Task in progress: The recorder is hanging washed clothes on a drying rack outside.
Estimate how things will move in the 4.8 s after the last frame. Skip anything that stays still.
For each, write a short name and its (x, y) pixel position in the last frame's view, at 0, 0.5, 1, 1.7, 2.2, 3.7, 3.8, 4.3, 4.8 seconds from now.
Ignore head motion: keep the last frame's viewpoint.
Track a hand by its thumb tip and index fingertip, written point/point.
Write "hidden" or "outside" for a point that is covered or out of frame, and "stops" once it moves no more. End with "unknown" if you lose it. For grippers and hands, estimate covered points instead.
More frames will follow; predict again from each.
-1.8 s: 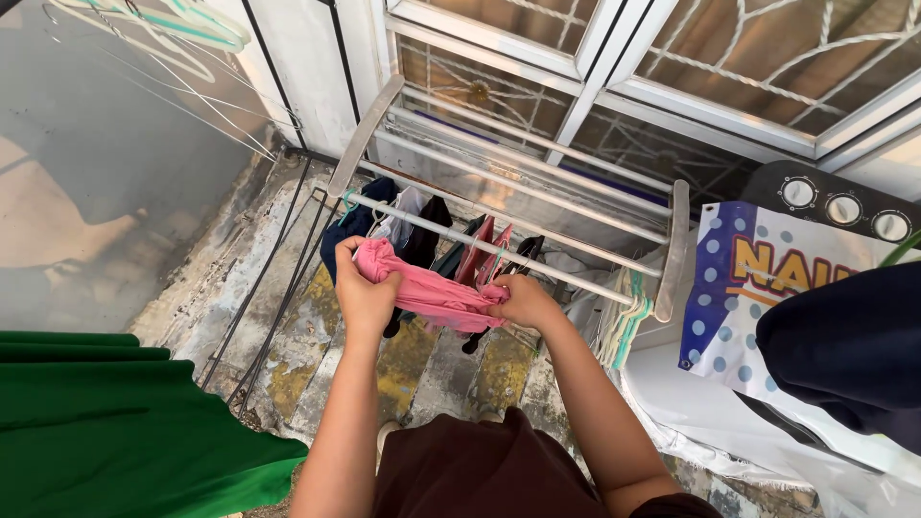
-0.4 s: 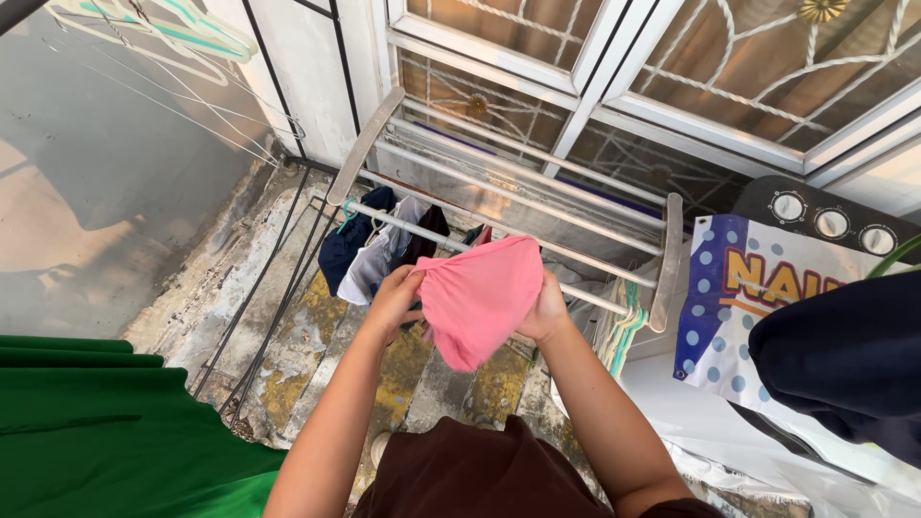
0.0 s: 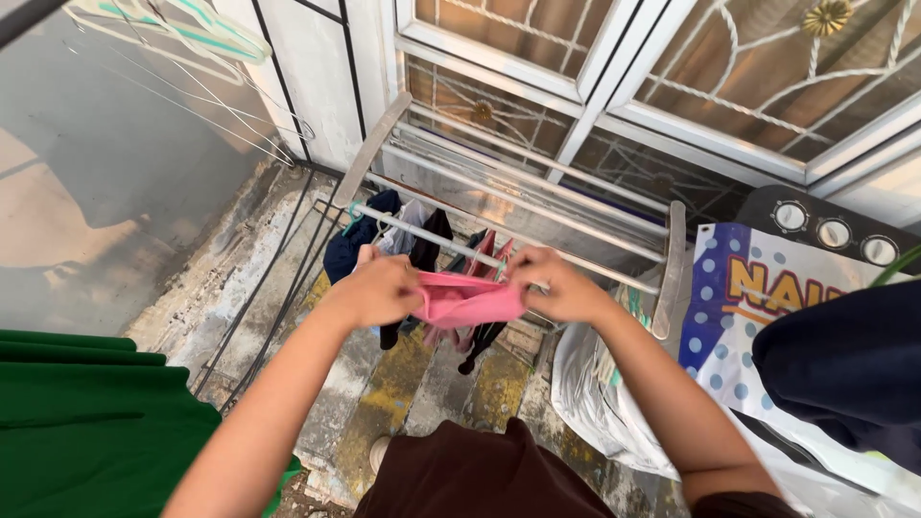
small pink printed shirt: (468, 301) (488, 316) (468, 318) (468, 314) (456, 301) (481, 331) (484, 330) (436, 338) (475, 305)
left hand: (416, 298)/(409, 295) (493, 326)/(484, 272) (463, 283)/(484, 274) (443, 298)/(457, 286) (416, 294)/(429, 279) (453, 318)/(439, 322) (448, 312)/(442, 322) (456, 301)/(467, 286) (426, 285)/(452, 288)
right hand: (514, 302)/(505, 299) (476, 279)/(477, 279) (518, 293)/(515, 291) (511, 272)/(491, 275) (530, 273)/(524, 273) (500, 267)/(492, 260) (501, 272)/(495, 274) (465, 316)/(457, 313) (515, 290)/(510, 268)

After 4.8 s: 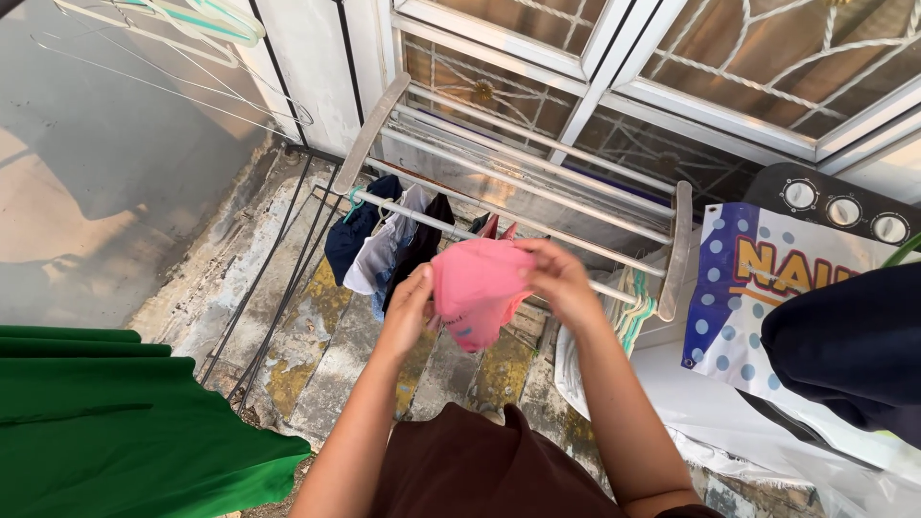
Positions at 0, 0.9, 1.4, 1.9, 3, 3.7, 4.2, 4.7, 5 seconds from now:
small pink printed shirt: (478, 289) (509, 299) (540, 297) (496, 311) (530, 310) (551, 312) (565, 296) (576, 330) (605, 332)
white plastic hanger: hidden hidden hidden (635, 316) (584, 239) (556, 278) (569, 286) (580, 298) (611, 302)
left hand: (428, 269)/(454, 272) (470, 295)/(456, 303) (482, 271)/(484, 277) (475, 276)/(483, 276) (507, 267)/(502, 274) (521, 259)/(529, 265) (493, 261)/(503, 271) (528, 276)/(511, 282) (542, 289)/(526, 273)
right hand: (518, 274)/(513, 252) (562, 259)/(564, 254) (611, 313)/(614, 309) (648, 303)/(649, 306) (653, 252)/(651, 256) (613, 277)/(614, 279) (628, 293)/(626, 292) (607, 300)/(613, 302) (638, 284)/(638, 283)

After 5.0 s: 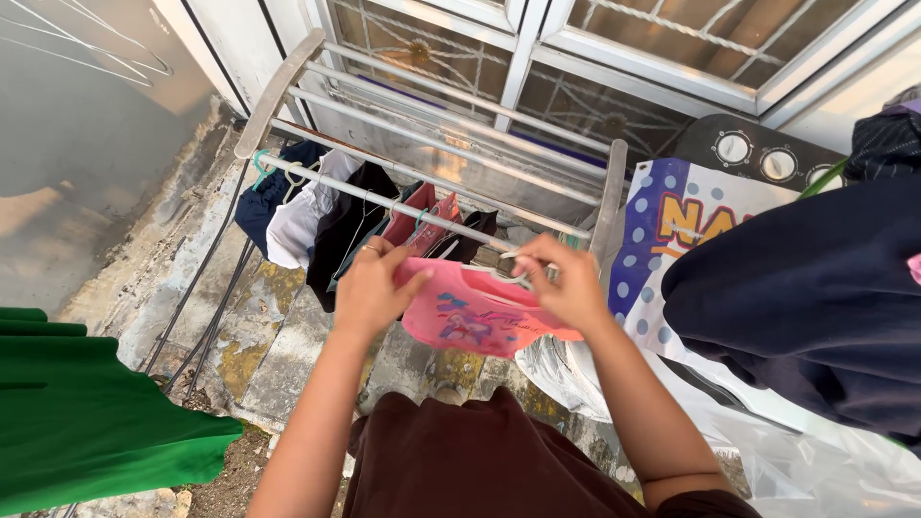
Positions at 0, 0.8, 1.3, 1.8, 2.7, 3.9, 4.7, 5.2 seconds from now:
small pink printed shirt: (475, 311) (483, 337) (437, 321) (460, 278) (455, 316) stops
white plastic hanger: (497, 278) (489, 312) (463, 294) (472, 247) hidden hidden hidden hidden
pale grey underwear: hidden hidden hidden hidden outside outside outside (843, 339)
crumpled lilac-pink garment: (914, 268) (914, 268) (914, 268) (914, 268) (914, 268) outside outside outside
left hand: (426, 268)/(412, 251) (401, 296)/(396, 281) (364, 314)/(361, 299) (357, 314)/(352, 298) (731, 282)/(751, 254) outside outside outside
right hand: (521, 258)/(519, 257) (489, 290)/(485, 284) (478, 281)/(476, 274) (473, 242)/(479, 228) outside outside outside (895, 326)/(904, 313)

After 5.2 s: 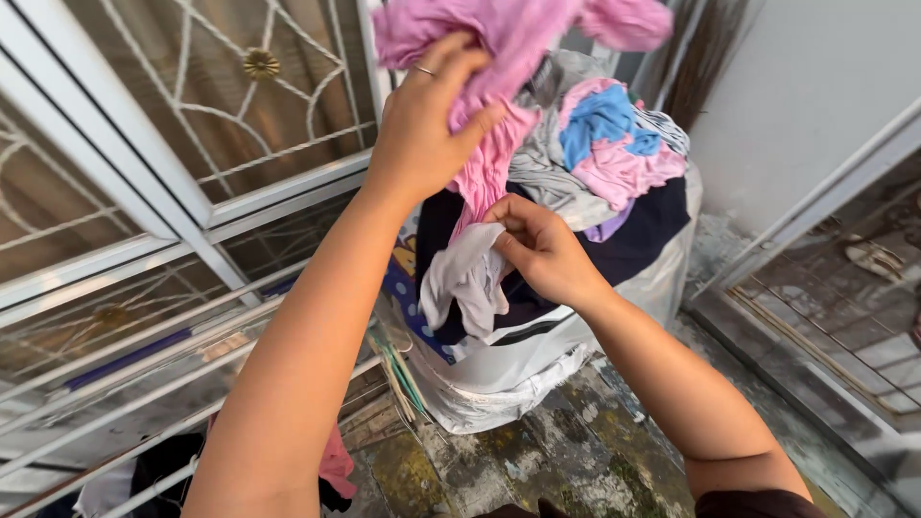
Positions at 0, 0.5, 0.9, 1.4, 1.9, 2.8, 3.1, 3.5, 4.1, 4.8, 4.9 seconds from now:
pale grey underwear: (468, 276) (482, 269) (339, 355) outside outside outside outside outside outside hidden hidden
crumpled lilac-pink garment: (504, 65) (546, 113) (546, 113) hidden hidden hidden hidden hidden hidden hidden hidden
left hand: (494, 111)/(479, 70) (472, 258)/(460, 217) (302, 361)/(306, 360) outside outside outside outside outside unknown
right hand: (493, 236)/(486, 228) (499, 218)/(491, 215) (368, 303)/(374, 281) outside outside outside outside outside outside unknown

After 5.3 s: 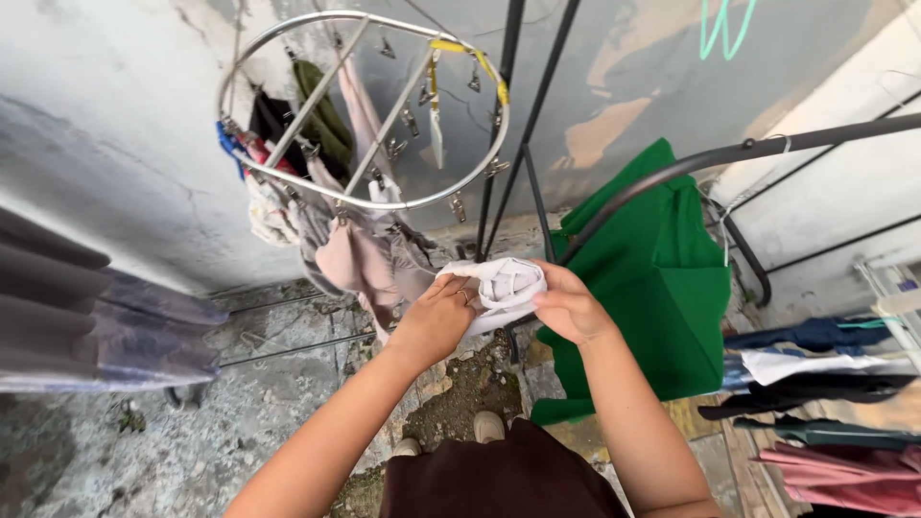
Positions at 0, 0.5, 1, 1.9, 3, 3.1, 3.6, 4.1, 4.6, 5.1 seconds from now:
pale grey underwear: (498, 291) (508, 306) (554, 278) (505, 265) (581, 127) (579, 76) (485, 138) (471, 175) (481, 196) (441, 196)
left hand: (457, 317)/(465, 312) (487, 287)/(480, 267) (490, 251)/(491, 242) (485, 261)/(488, 264) (611, 86)/(629, 56) (581, 57)/(597, 25) (487, 69)/(488, 46) (442, 119)/(412, 91) (413, 130)/(404, 121) (434, 125)/(413, 124)
right hand: (518, 293)/(514, 267) (542, 282)/(544, 276) (589, 242)/(573, 250) (527, 262)/(511, 273) (572, 115)/(561, 84) (558, 75)/(554, 42) (501, 106)/(503, 69) (477, 112)/(473, 95) (461, 138)/(457, 125) (435, 155)/(438, 147)

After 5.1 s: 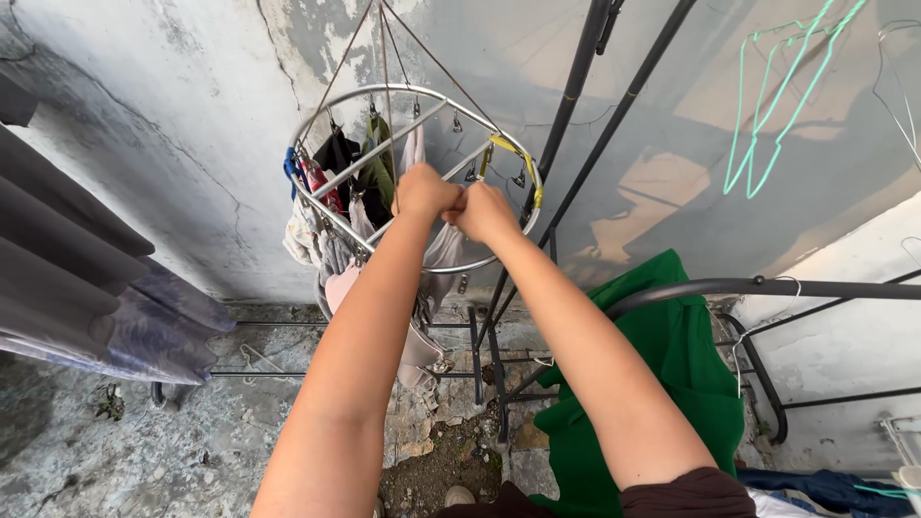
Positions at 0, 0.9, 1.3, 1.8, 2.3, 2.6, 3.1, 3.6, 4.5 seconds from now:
pale grey underwear: (445, 259) (480, 252) (466, 266) (473, 275) (476, 244) (482, 247) (471, 253) (468, 258) (490, 234)
left hand: (453, 191)/(435, 186) (438, 207)/(439, 204) (453, 205)/(443, 202) (451, 216)/(449, 201) (434, 217)/(441, 213) (450, 213)/(446, 224) (450, 211)/(449, 219) (458, 211)/(453, 222) (499, 291)/(497, 264)
right hand: (447, 220)/(452, 212) (489, 206)/(480, 183) (475, 219)/(464, 195) (467, 218)/(467, 201) (493, 200)/(489, 173) (492, 215)/(482, 177) (488, 222)/(475, 176) (486, 232)/(472, 178) (572, 295)/(579, 281)

